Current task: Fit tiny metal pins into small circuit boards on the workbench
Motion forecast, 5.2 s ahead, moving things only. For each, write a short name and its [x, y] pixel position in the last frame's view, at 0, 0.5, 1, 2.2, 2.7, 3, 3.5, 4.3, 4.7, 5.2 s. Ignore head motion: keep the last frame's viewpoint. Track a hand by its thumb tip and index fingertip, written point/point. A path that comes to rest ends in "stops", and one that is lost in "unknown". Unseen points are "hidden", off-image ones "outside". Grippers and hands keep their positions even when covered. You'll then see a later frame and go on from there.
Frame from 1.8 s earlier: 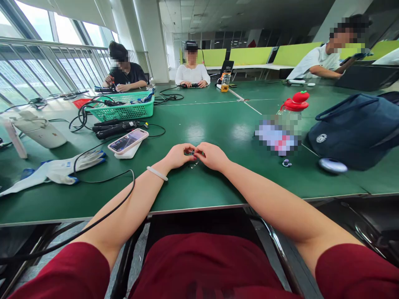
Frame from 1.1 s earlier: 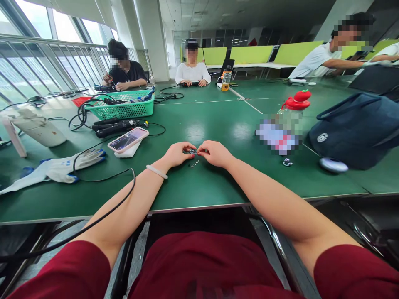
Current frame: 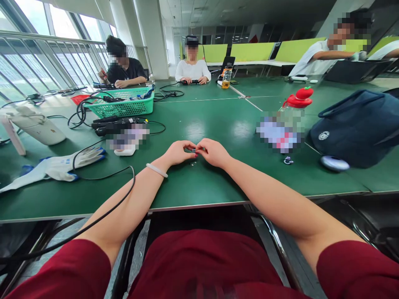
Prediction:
small grey circuit board: [193, 150] [190, 149] [190, 147] [194, 144] [192, 143] [194, 143] [196, 143] stops
left hand: [197, 156]/[197, 151] [192, 152]/[192, 147] [191, 151]/[191, 145] [195, 144]/[193, 143] [195, 145]/[192, 142] [198, 146]/[195, 142] [198, 145]/[198, 143] stops
right hand: [198, 151]/[196, 153] [195, 158]/[194, 159] [192, 159]/[192, 161] [199, 145]/[196, 145] [196, 163]/[194, 159] [197, 158]/[198, 161] [204, 152]/[203, 153] [202, 144]/[201, 147] [202, 143]/[201, 146] [205, 142]/[200, 141]

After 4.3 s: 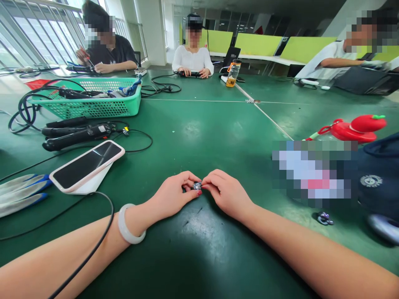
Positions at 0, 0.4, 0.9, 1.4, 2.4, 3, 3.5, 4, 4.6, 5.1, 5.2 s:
small grey circuit board: [196, 186] [197, 186] [197, 183] [197, 182] hidden hidden [148, 159] [185, 185] [195, 195] stops
left hand: [200, 192]/[201, 185] [201, 192]/[201, 185] [200, 190]/[200, 183] [202, 186]/[204, 177] unknown
right hand: [204, 184]/[202, 188] [205, 184]/[202, 187] [208, 183]/[202, 179] [201, 187]/[202, 178] [212, 182]/[207, 179] [212, 183]/[206, 179] [211, 185]/[204, 181] [214, 180]/[205, 181] [218, 175]/[212, 171] [216, 179]/[209, 177] [215, 180]/[208, 179]

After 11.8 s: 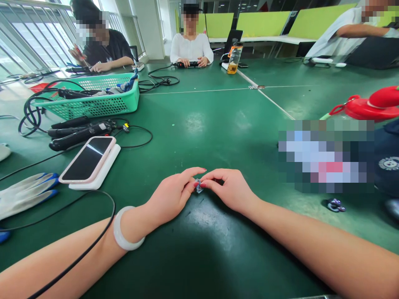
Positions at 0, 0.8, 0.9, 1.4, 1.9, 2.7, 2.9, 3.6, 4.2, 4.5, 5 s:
small grey circuit board: [199, 187] [200, 190] [199, 185] [194, 176] [196, 178] [199, 184] [200, 183] [199, 182] [198, 184] [199, 186] [194, 174]
left hand: [195, 182]/[205, 173] [194, 183]/[202, 172] [192, 181]/[202, 175] [191, 177]/[196, 174] [195, 180]/[198, 176] [196, 187]/[202, 181] [196, 185]/[202, 180] [196, 185]/[201, 178] [200, 189]/[204, 183] [200, 190]/[205, 184] [194, 176]/[195, 171]
right hand: [202, 182]/[199, 187] [202, 180]/[200, 188] [208, 173]/[202, 180] [215, 176]/[214, 183] [212, 181]/[214, 185] [208, 182]/[206, 184] [213, 185]/[214, 186] [210, 185]/[214, 187] [206, 184]/[205, 189] [207, 186]/[205, 188] [203, 189]/[198, 185]

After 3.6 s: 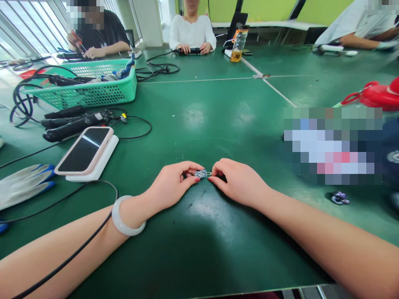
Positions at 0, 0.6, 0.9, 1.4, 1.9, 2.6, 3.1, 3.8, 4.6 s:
small grey circuit board: [201, 174] [201, 176] [201, 177] [195, 166] [197, 167] [202, 172] [199, 166] stops
left hand: [197, 177]/[203, 170] [201, 180]/[206, 175] [202, 182]/[206, 176] [196, 168]/[197, 162] [198, 170]/[199, 164] [202, 174]/[203, 167] stops
right hand: [211, 177]/[216, 179] [208, 176]/[207, 180] [209, 178]/[206, 179] [205, 181]/[199, 177] [207, 174]/[204, 178] [212, 176]/[206, 173] [209, 173]/[212, 176] [211, 171]/[211, 176] [211, 175]/[215, 172]

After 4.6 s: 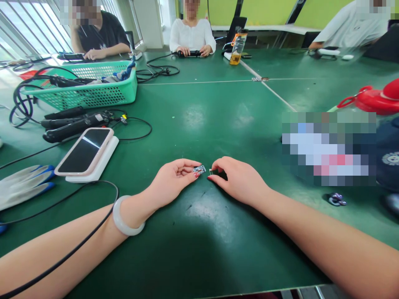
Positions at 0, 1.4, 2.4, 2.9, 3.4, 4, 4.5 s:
left hand: [201, 174]/[201, 166] [200, 174]/[202, 167] [201, 175]/[202, 165] [154, 159]/[160, 151] [144, 157]/[145, 148] [141, 157]/[147, 151] [143, 159]/[147, 153]
right hand: [211, 176]/[214, 174] [208, 174]/[206, 170] [198, 178]/[201, 171] [206, 173]/[208, 170] [216, 168]/[213, 165] stops

